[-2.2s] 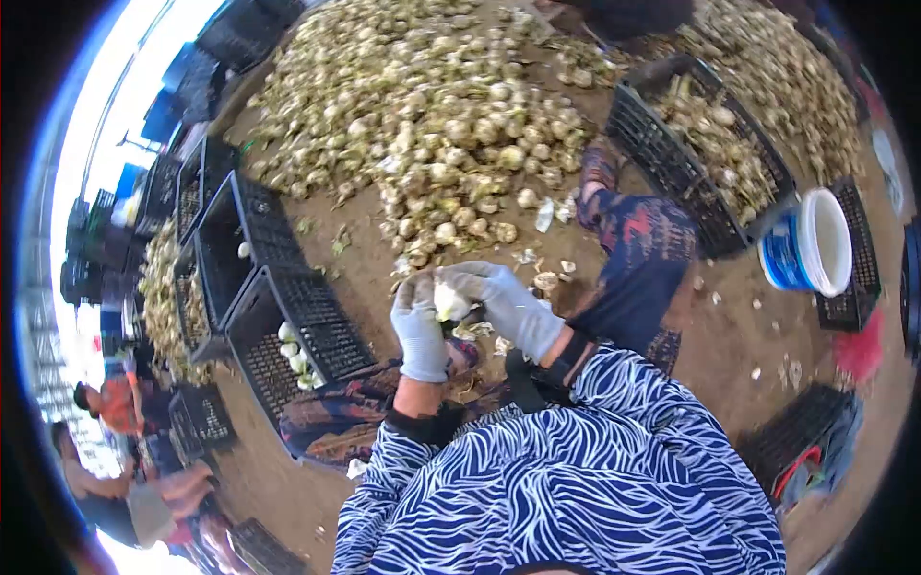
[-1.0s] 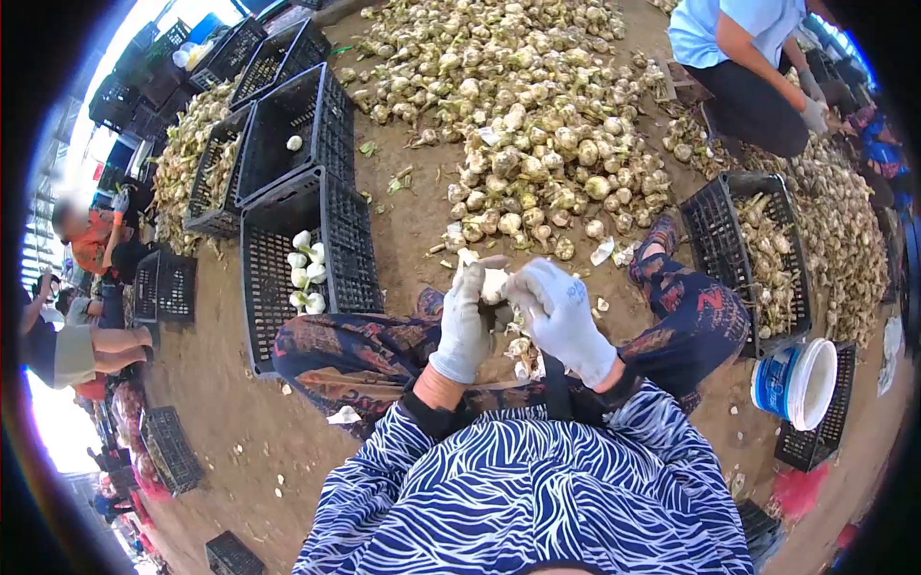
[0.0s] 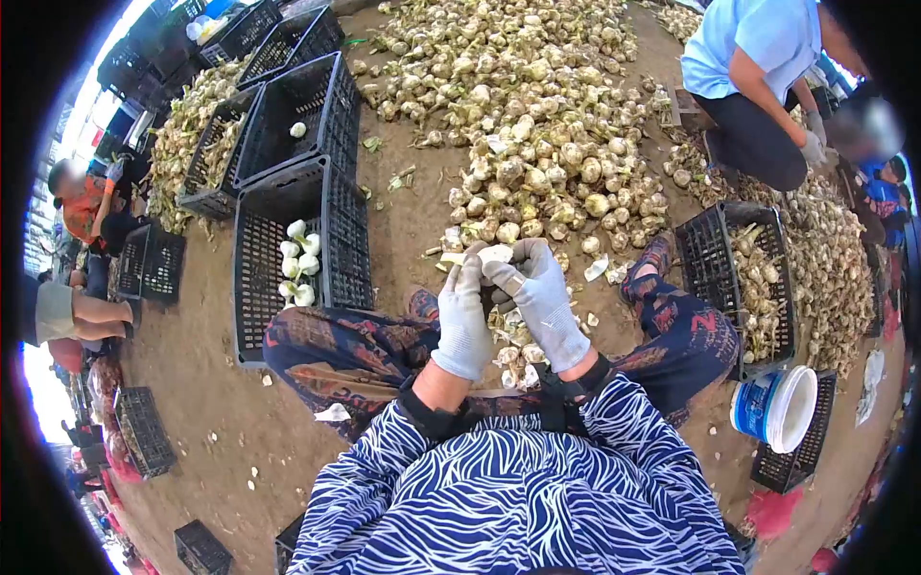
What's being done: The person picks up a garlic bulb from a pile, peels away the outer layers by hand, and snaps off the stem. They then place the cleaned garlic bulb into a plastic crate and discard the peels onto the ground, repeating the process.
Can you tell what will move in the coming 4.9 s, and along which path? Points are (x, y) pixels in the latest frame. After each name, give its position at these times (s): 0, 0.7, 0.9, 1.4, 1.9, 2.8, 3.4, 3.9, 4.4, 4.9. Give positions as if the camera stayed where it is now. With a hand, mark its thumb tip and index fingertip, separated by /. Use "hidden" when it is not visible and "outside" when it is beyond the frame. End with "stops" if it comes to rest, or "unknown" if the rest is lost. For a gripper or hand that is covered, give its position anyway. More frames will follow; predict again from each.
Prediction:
garlic bulb: (494, 259) (473, 267) (471, 272) (396, 224) (421, 110) hidden hidden hidden hidden hidden
garlic bulb with a long stem: hidden hidden hidden hidden hidden (536, 254) (493, 280) (501, 289) (502, 281) (503, 289)
left hand: (463, 259)/(486, 252) (456, 264)/(481, 260) (459, 269)/(486, 264) (390, 222)/(414, 215) (491, 249)/(495, 246) (551, 275)/(538, 241) (508, 296)/(485, 256) (520, 309)/(500, 262) (520, 304)/(497, 257) (486, 281)/(507, 272)
right hand: (494, 263)/(504, 261) (478, 272)/(488, 256) (495, 267)/(500, 261) (551, 245)/(554, 241) (665, 158)/(653, 156) (572, 237)/(581, 228) (536, 274)/(519, 263) (532, 287)/(516, 267) (545, 282)/(525, 268) (533, 280)/(534, 271)

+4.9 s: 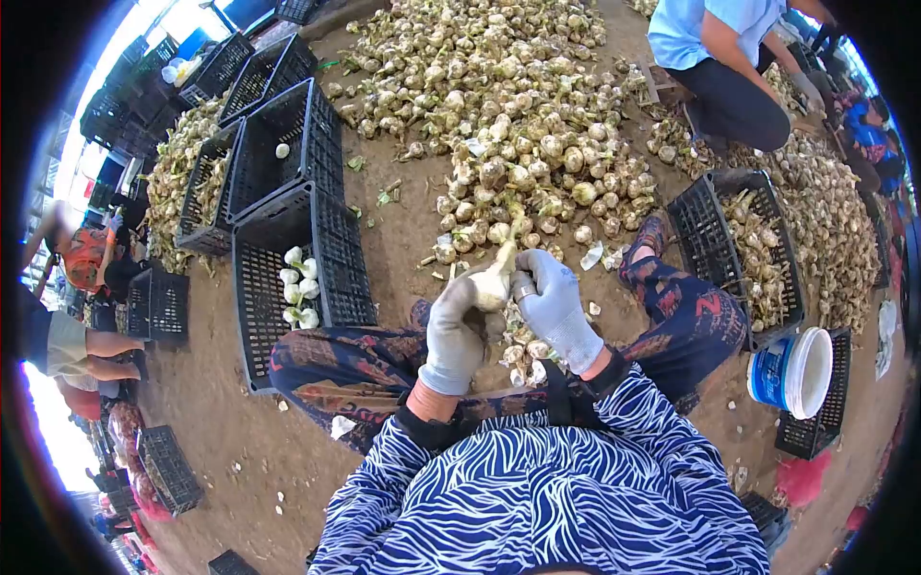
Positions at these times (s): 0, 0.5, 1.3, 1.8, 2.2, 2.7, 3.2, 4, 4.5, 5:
garlic bulb with a long stem: (488, 289) (474, 276) (502, 306) (460, 284) (462, 278) (456, 283) (451, 284) (468, 293) (446, 303) (431, 293)
left hand: (467, 282)/(490, 271) (460, 275)/(469, 255) (488, 297)/(506, 294) (438, 270)/(463, 257) (431, 266)/(455, 256) (431, 272)/(449, 261) (431, 274)/(451, 261) (444, 287)/(445, 263) (432, 283)/(453, 263) (404, 276)/(426, 253)
right hand: (517, 276)/(517, 267) (494, 305)/(488, 295) (529, 278)/(512, 257) (518, 275)/(520, 265) (474, 301)/(481, 282) (464, 303)/(471, 283) (472, 303)/(478, 276) (503, 280)/(508, 266) (473, 304)/(456, 286) (445, 279)/(453, 287)

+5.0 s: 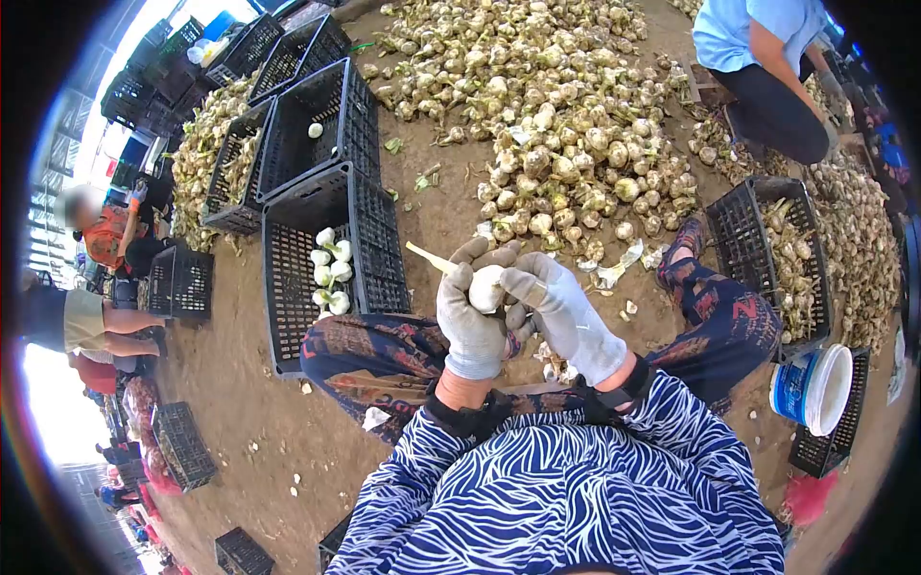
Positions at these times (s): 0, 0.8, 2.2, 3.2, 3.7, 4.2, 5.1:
garlic bulb with a long stem: (488, 287) (315, 122) hidden (328, 154) stops
garlic bulb with a short green stem: hidden hidden hidden (571, 283) (583, 285) (589, 257) (562, 285)
left hand: (457, 267)/(480, 243) (427, 158)/(435, 142) (594, 284)/(589, 282) (586, 304)/(566, 259) (600, 303)/(572, 254) (568, 261)/(565, 245) (552, 293)/(569, 269)
right hand: (507, 274)/(510, 282) (625, 223)/(597, 205) (680, 190)/(671, 156) (587, 272)/(587, 266) (606, 282)/(596, 268) (601, 287)/(590, 272) (630, 257)/(621, 252)

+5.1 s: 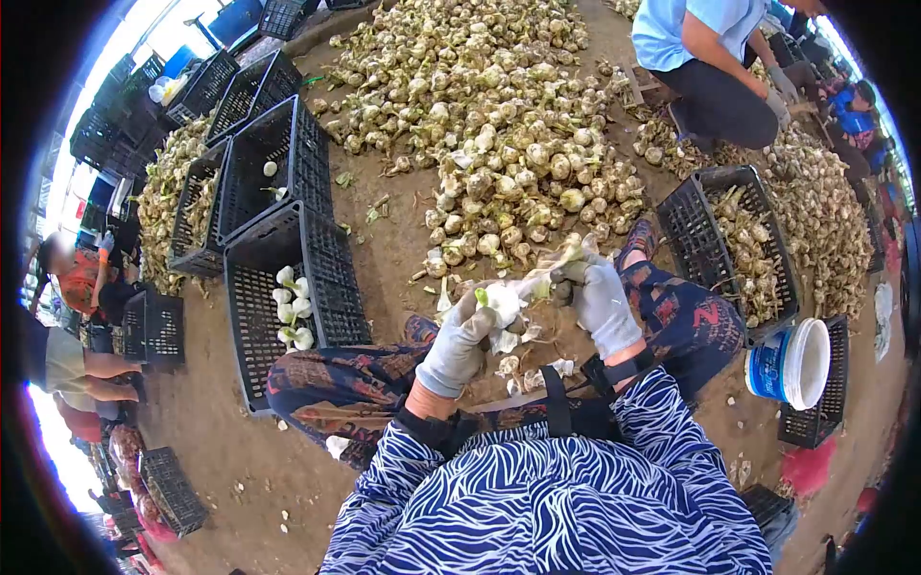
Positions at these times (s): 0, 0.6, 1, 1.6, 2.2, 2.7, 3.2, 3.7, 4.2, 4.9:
garlic bulb with a short green stem: (499, 303) (462, 316) (464, 318) (454, 317) (441, 327) (462, 322) (440, 310) (425, 315) (315, 151) (297, 170)
left hand: (484, 312)/(504, 287) (487, 322)/(463, 277) (497, 329)/(472, 283) (481, 322)/(468, 280) (454, 308)/(457, 284) (467, 320)/(480, 295) (438, 317)/(448, 286) (428, 297)/(450, 291) (361, 218)/(370, 219) (517, 307)/(505, 288)
right hand: (568, 267)/(558, 264) (496, 320)/(488, 300) (496, 317)/(488, 293) (499, 317)/(496, 300) (480, 328)/(488, 316) (527, 286)/(528, 286) (474, 313)/(474, 298) (521, 344)/(521, 332) (551, 193)/(550, 181) (549, 217)/(553, 211)

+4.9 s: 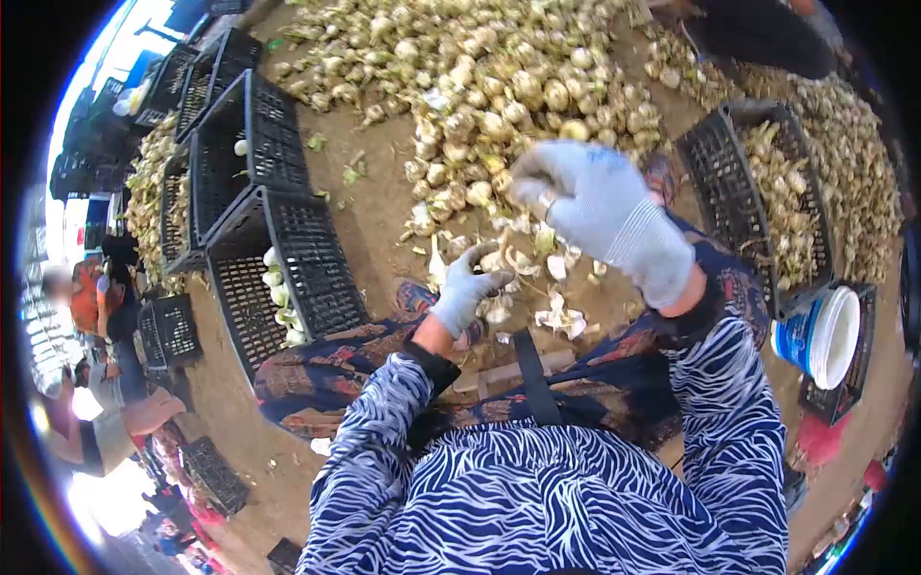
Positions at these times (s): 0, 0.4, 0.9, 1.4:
brownish garlic bulb: (492, 264) (449, 302) (468, 323) (473, 325)
left hand: (509, 278)/(496, 252) (475, 319)/(442, 266) (484, 343)/(453, 291) (493, 344)/(460, 299)
right hand: (522, 189)/(531, 176) (433, 298)/(450, 275) (499, 340)/(481, 307) (497, 311)/(496, 299)

